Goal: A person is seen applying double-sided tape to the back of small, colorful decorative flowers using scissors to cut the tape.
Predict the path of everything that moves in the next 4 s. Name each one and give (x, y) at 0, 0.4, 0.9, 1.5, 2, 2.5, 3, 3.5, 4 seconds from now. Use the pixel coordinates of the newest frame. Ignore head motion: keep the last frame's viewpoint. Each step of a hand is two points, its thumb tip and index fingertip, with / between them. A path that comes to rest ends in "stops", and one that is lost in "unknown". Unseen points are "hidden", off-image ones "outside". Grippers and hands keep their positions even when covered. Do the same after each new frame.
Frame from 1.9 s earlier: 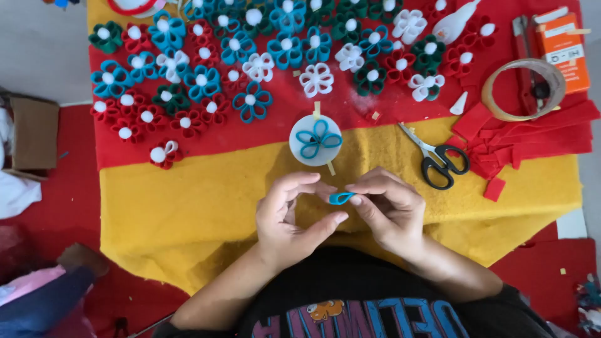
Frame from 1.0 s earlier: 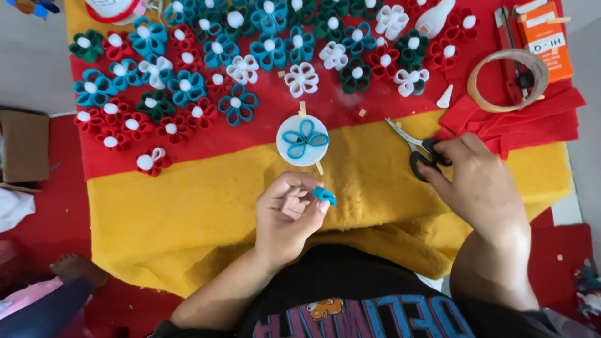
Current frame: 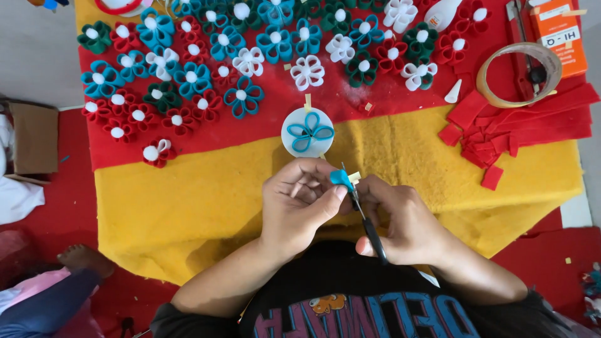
teal felt petal strip: (341, 178) (353, 187) (370, 203) (350, 189) (350, 172) (352, 164) stops
black-handled scissors: (358, 202) (415, 177) (424, 196) (411, 180) (379, 197) (378, 200) (373, 199) (372, 199) (376, 195)
left hand: (344, 192)/(337, 176) (352, 197)/(341, 165) (365, 208)/(364, 190) (348, 183)/(337, 183) (359, 189)/(346, 160) (362, 189)/(347, 148) (362, 185)/(350, 147) (359, 182)/(349, 145) (362, 183)/(353, 141)
right hand: (351, 256)/(352, 204) (375, 218)/(380, 180) (370, 196)/(398, 175) (358, 198)/(382, 173) (376, 264)/(370, 216) (397, 260)/(378, 226) (386, 260)/(372, 223) (376, 253)/(374, 221) (372, 252)/(379, 220)

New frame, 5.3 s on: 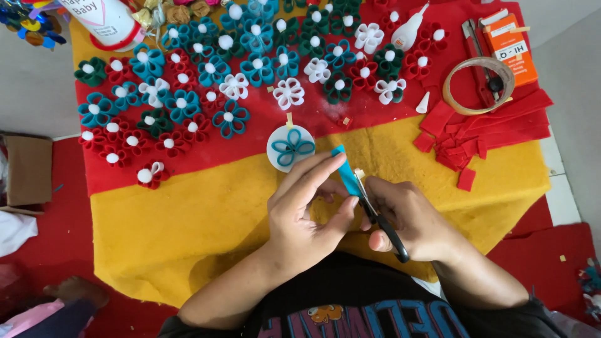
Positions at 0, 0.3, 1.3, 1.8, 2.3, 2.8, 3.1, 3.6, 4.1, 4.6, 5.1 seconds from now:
teal felt petal strip: (347, 172) (351, 172) (352, 172) (353, 172) (357, 174) (364, 183) (366, 184) stops
black-handled scissors: (367, 202) (371, 204) (371, 203) (372, 202) (378, 200) (385, 204) stops
left hand: (357, 193)/(345, 152) (361, 194)/(349, 153) (361, 196)/(348, 152) (362, 195)/(350, 153) (368, 197)/(356, 154) (368, 210)/(357, 159) (372, 210)/(358, 158) (357, 189)/(354, 185) (364, 177)/(359, 190) stops
right hand: (368, 248)/(365, 221) (368, 251)/(369, 221) (362, 246)/(379, 222) (362, 240)/(384, 222) (373, 247)/(384, 222) (375, 238)/(386, 223) (372, 232)/(383, 219) (375, 237)/(379, 219) (371, 237)/(383, 220) (370, 236)/(387, 219) (372, 231)/(391, 216)

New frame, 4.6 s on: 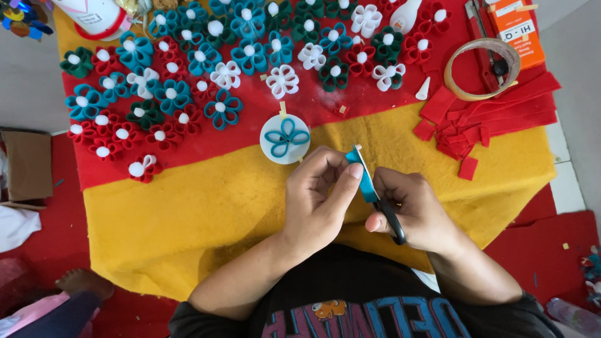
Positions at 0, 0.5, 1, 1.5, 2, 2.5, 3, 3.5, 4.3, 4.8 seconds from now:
teal felt petal strip: (363, 177) (364, 174) (321, 179) (274, 178) (279, 174) (280, 173) (277, 174) (269, 179) (275, 178) (306, 189)
black-handled scissors: (377, 196) (380, 193) (374, 167) (385, 140) (367, 142) stops
thin teal felt scrap: hidden hidden (353, 170) (354, 163) (354, 163) (347, 165) (353, 160) (529, 134) (510, 158) (510, 158)
left hand: (358, 167)/(355, 181) (358, 164)/(354, 178) (316, 170)/(309, 163) (268, 177)/(268, 166) (291, 189)/(272, 159) (292, 189)/(273, 157) (289, 189)/(269, 157) (278, 193)/(254, 160) (288, 195)/(257, 160) (312, 208)/(292, 184)
right hand: (365, 228)/(384, 210) (367, 224)/(388, 207) (382, 187)/(395, 153) (413, 160)/(415, 115) (370, 153)/(366, 149) (355, 167)/(349, 150) (366, 160)/(359, 152) (542, 134)/(548, 139) (544, 186)/(555, 184) (502, 158)/(553, 155)

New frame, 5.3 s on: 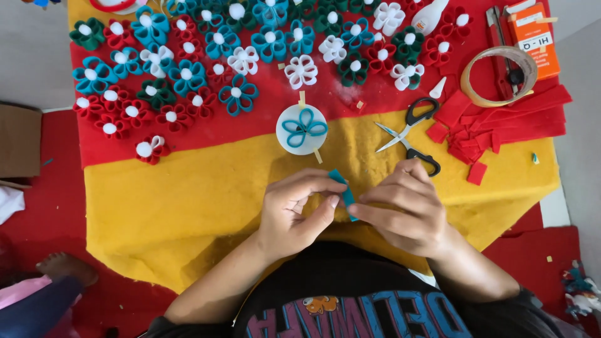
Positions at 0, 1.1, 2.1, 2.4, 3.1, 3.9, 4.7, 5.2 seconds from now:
teal felt petal strip: (345, 193) (344, 199) (336, 195) (330, 197) (310, 190) (306, 187) (312, 186) (310, 185)
small strip of double-sided tape: (318, 156) (318, 156) (318, 156) (318, 156) (318, 156) (321, 166) (320, 181) (320, 181)
left hand: (341, 197)/(347, 187) (333, 201)/(348, 165) (335, 195)/(341, 188) (334, 197)/(335, 191) (314, 188)/(312, 186) (310, 183)/(308, 185) (316, 183)/(313, 183) (315, 178)/(312, 181)
right hand: (363, 206)/(348, 215) (345, 197)/(349, 192) (344, 195)/(345, 191) (340, 197)/(343, 195) (339, 162)/(338, 158) (331, 171)/(326, 166) (331, 181)/(323, 179) (330, 186)/(322, 180)

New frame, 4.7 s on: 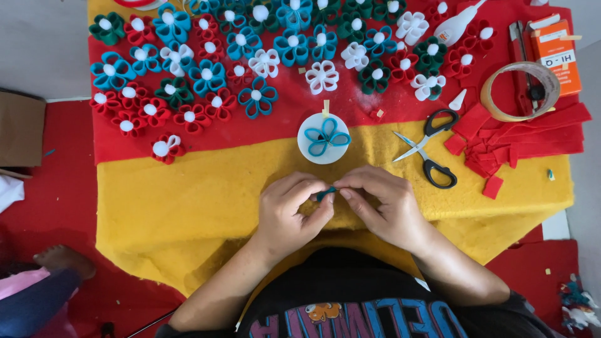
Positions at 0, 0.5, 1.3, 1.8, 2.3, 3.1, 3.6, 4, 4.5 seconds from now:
teal felt petal strip: (325, 192) (323, 191) (319, 197) (329, 198) (331, 198) (333, 204) (333, 196) (339, 191) (348, 202)
black-handled scissors: (418, 147) (418, 147) (413, 158) (406, 173) (380, 213) (368, 216) (394, 195) (408, 160) (405, 158)
small strip of double-sided tape: (335, 189) (337, 189) (335, 190) (343, 190) (346, 189) (351, 195) (383, 165) (390, 156) (388, 156)
left hand: (330, 190)/(327, 190) (329, 184)/(326, 187) (325, 198)/(324, 192) (335, 202)/(335, 200) (340, 197)/(339, 197) (343, 201)/(342, 205) (342, 195)/(340, 193) (345, 196)/(348, 187) (357, 205)/(349, 186)
right hand: (345, 188)/(337, 186) (344, 194)/(335, 187) (430, 186)/(434, 138) (428, 202)/(436, 171) (372, 254)/(388, 219) (363, 252)/(379, 232) (381, 215)/(401, 194) (421, 197)/(437, 145) (373, 199)/(359, 203)

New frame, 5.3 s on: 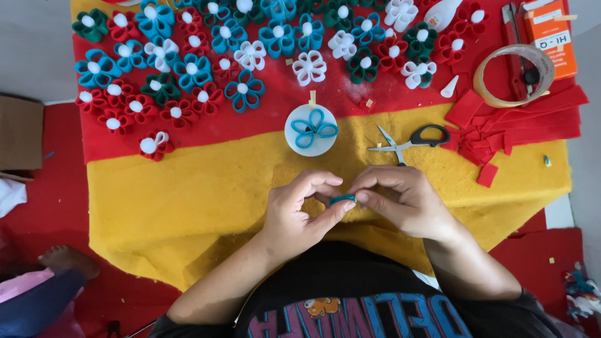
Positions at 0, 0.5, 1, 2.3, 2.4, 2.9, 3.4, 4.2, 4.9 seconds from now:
teal felt petal strip: (343, 199) (344, 202) (344, 203) (332, 183) (332, 183) (341, 173) (378, 85) (345, 112) (347, 122)
white round base with teal felt flower: (311, 131) (311, 131) (311, 131) (311, 131) (311, 131) (311, 131) (313, 136) (327, 116) (327, 128)
left hand: (348, 199)/(337, 183) (352, 204)/(342, 184) (354, 207)/(342, 183) (326, 186)/(325, 181) (321, 185)/(320, 187) (266, 181)/(277, 98) (293, 165)/(324, 74) (316, 160)/(329, 72) (314, 164)/(313, 104)
right hand: (360, 193)/(352, 201) (358, 193)/(353, 200) (356, 194)/(351, 201) (350, 168)/(342, 168) (356, 168)/(349, 165) (358, 187)/(352, 178) (370, 101)/(390, 88) (355, 123)/(353, 113) (367, 146)/(357, 110)

